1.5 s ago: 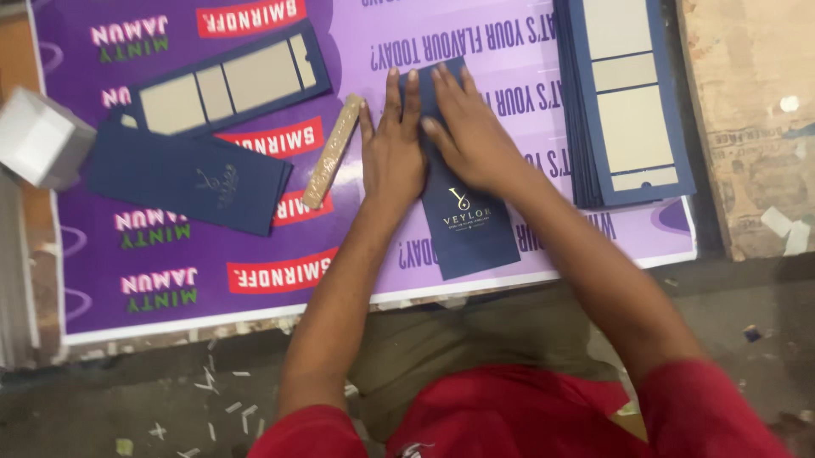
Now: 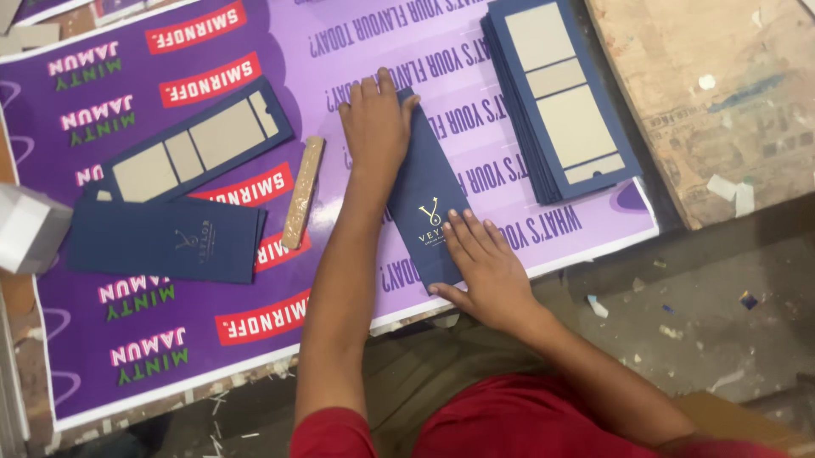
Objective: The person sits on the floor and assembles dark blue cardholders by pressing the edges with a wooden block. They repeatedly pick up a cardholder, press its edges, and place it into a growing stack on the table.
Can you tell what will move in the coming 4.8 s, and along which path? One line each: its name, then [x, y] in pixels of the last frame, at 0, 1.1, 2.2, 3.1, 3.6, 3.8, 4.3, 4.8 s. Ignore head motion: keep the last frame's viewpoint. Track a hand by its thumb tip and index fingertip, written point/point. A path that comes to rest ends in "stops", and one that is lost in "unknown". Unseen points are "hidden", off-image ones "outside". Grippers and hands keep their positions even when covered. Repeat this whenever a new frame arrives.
dark blue cardholder: [424, 191] [466, 179] [583, 61] [567, 87] [560, 81] [559, 89] [558, 94] [550, 85]
left hand: [414, 95]/[379, 66] [352, 43]/[369, 96] [462, 102]/[461, 70] [467, 120]/[461, 95] [557, 75]/[505, 43] [550, 84]/[501, 53] [552, 101]/[501, 66] [469, 39]/[449, 24]
right hand: [431, 287]/[450, 223] [575, 192]/[472, 195] [624, 130]/[629, 111] [609, 155]/[655, 123] [587, 99]/[607, 58] [578, 126]/[600, 77] [579, 139]/[583, 100] [626, 132]/[636, 106]

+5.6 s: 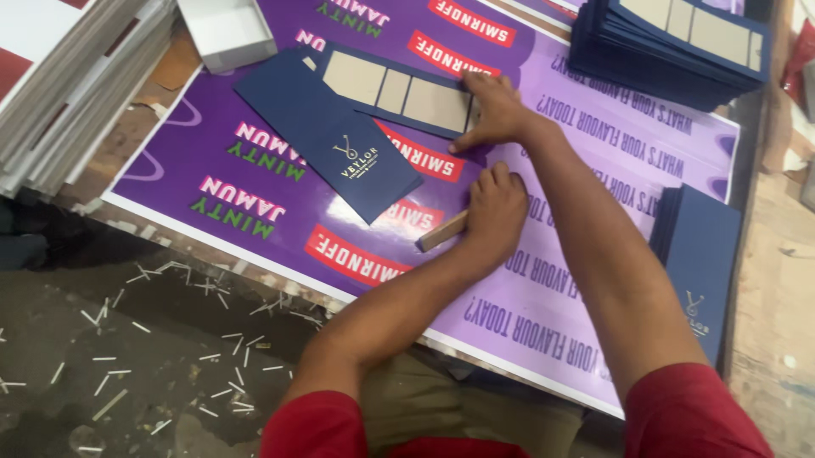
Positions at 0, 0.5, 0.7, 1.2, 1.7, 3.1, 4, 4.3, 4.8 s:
flat wooden block: [458, 225] [464, 241] [467, 248] [474, 267] [443, 206] [432, 155] [453, 241] [439, 249] [433, 218]
dark blue cardholder: [397, 92] [510, 148] [529, 183] [520, 181] [527, 182] [516, 184] [532, 275] [532, 274] [514, 300]
left hand: [509, 192]/[505, 183] [456, 163]/[453, 143] [449, 174]/[447, 146] [510, 273]/[515, 252] [485, 192]/[490, 180] [470, 137]/[476, 123] [490, 244]/[505, 234] [478, 249]/[493, 240] [450, 210]/[454, 198]
right hand: [447, 153]/[461, 66] [510, 226]/[562, 180] [508, 268]/[539, 239] [520, 275]/[523, 262] [515, 270]/[519, 259] [479, 188]/[493, 149] [494, 275]/[513, 239] [495, 275]/[512, 239] [457, 330]/[462, 275]

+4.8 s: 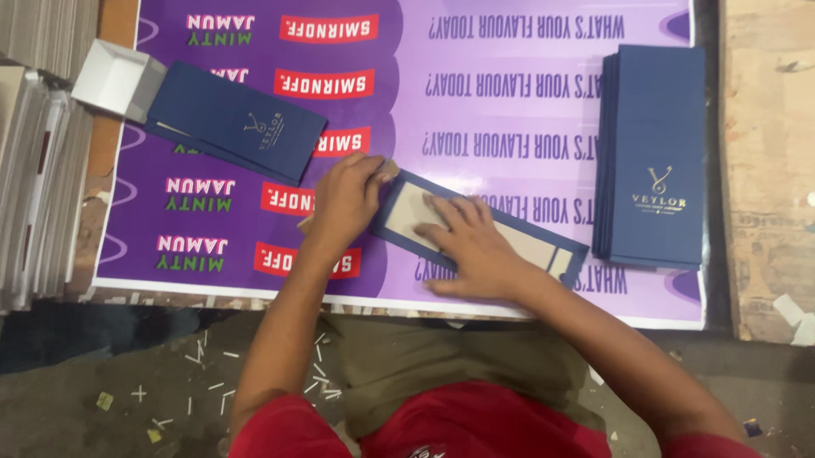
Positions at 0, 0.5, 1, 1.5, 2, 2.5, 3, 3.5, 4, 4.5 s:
flat wooden block: [346, 195] [285, 228] [302, 284] [304, 276] [342, 148] [350, 162] [352, 243] [360, 270] [339, 292] hidden
dark blue cardholder: [479, 237] [448, 197] [446, 194] [447, 192] [458, 201] [456, 206] [456, 202] [453, 201] [451, 196] [470, 215]
left hand: [383, 174]/[385, 160] [320, 207]/[328, 191] [360, 271]/[363, 246] [340, 264]/[344, 243] [400, 136]/[410, 118] [412, 161]/[416, 150] [407, 254]/[419, 238] [411, 289]/[425, 268] [396, 287]/[410, 264] [413, 330]/[412, 297]
right hand: [434, 284]/[424, 230] [405, 261]/[377, 199] [395, 262]/[374, 202] [435, 267]/[400, 230] [444, 184]/[454, 153] [440, 162]/[440, 118] [440, 160]/[438, 118] [433, 161]/[436, 117] [425, 162]/[433, 114] [428, 243]/[413, 199]

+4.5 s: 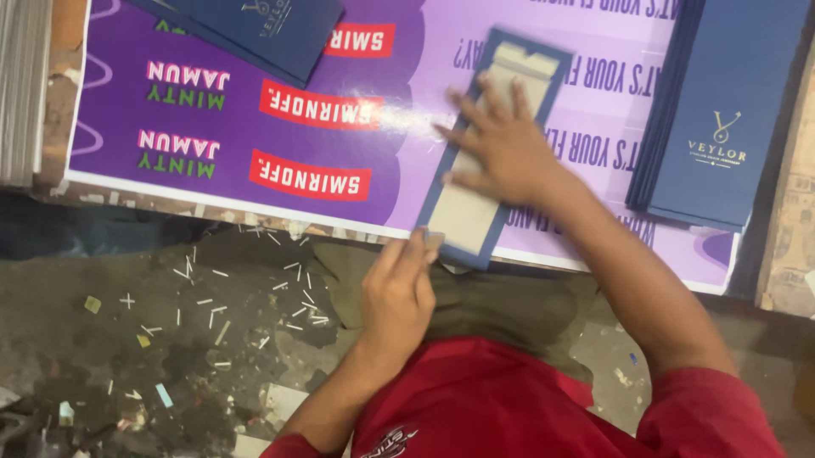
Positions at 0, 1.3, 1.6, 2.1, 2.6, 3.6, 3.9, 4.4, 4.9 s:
flat wooden block: hidden [424, 284] [372, 268] [362, 223] [329, 196] [314, 247] [291, 188] [301, 175] [325, 251]
dark blue cardholder: [494, 148] [522, 103] [495, 122] [493, 160] [491, 149] [485, 125] [483, 125] [482, 125] [480, 135]
left hand: [420, 263]/[423, 229] [486, 240]/[485, 214] [439, 240]/[449, 210] [425, 170]/[429, 144] [354, 158]/[362, 123] [378, 228]/[396, 206] [365, 160]/[377, 147] [367, 172]/[377, 146] [385, 242]/[391, 225]
right hand: [443, 173]/[432, 122] [447, 139]/[430, 97] [461, 194]/[444, 162] [451, 152]/[437, 112] [446, 191]/[427, 125] [416, 164]/[401, 124] [413, 165]/[397, 123] [415, 166]/[398, 126] [426, 223]/[395, 133]

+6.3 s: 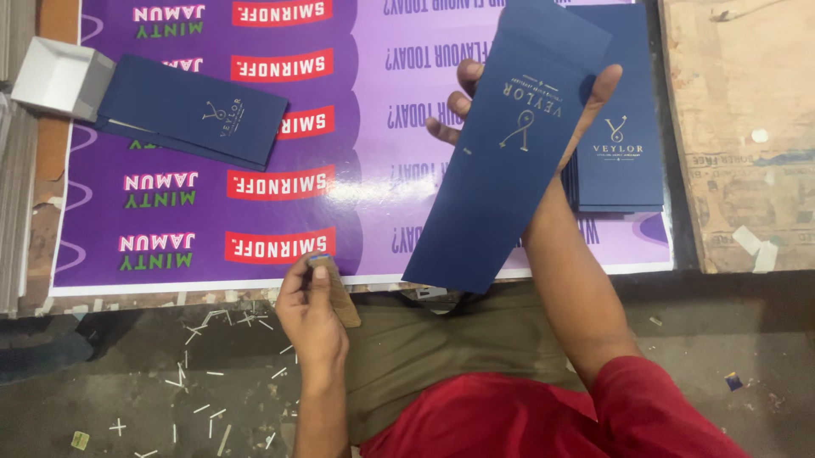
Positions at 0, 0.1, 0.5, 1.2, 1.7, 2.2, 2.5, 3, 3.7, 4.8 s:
flat wooden block: [339, 293] [321, 266] [336, 218] stops
dark blue cardholder: [509, 146] [506, 149] [498, 151] [459, 191] [426, 186] [429, 199] [429, 197] [430, 199] [427, 207] [653, 107]
left hand: [322, 268]/[317, 252] [333, 253]/[325, 237] [438, 227]/[431, 191] [423, 248]/[425, 211] [396, 251]/[385, 212] [400, 186]/[390, 188] [399, 192]/[393, 187] [374, 187]/[371, 170] [470, 247]/[409, 177] [629, 203]/[603, 147]
right hand: [620, 72]/[504, 60] [615, 81]/[499, 61] [566, 99]/[506, 72] [457, 112]/[464, 80] [431, 138]/[437, 101] [421, 186]/[406, 166] [420, 187]/[405, 167] [419, 187]/[404, 167] [433, 156]/[446, 110] [647, 52]/[753, 3]

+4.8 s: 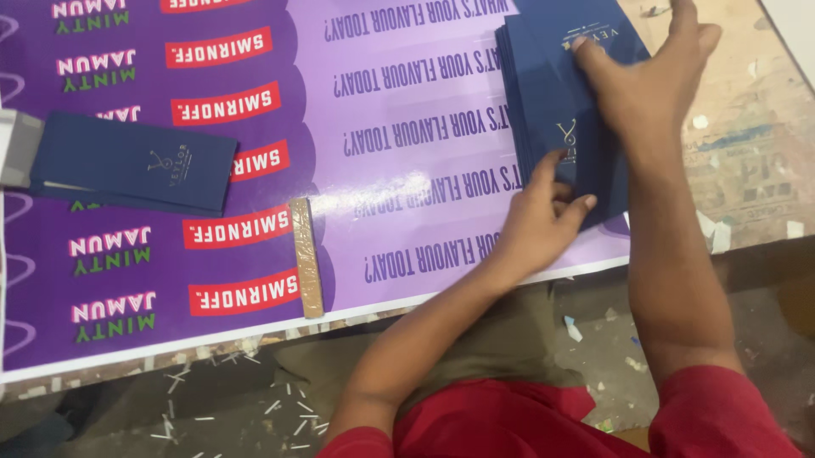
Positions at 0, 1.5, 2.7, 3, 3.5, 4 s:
flat wooden block: [306, 257] [306, 257] [309, 233] [296, 211] stops
dark blue cardholder: [601, 108] [562, 105] stops
dark blue cardholder: [134, 162] [120, 159] [354, 155] [355, 164] [347, 168] [368, 161]
left hand: [592, 202]/[560, 149] [204, 173]/[227, 120] [333, 248]/[297, 228] [310, 233]/[296, 217] [314, 218]/[294, 204] [316, 204]/[306, 196]
right hand: [588, 54]/outside [377, 203]/[373, 152] [421, 183]/[423, 143] [418, 231]/[423, 175] [407, 256]/[411, 180] [477, 172]/[467, 142]

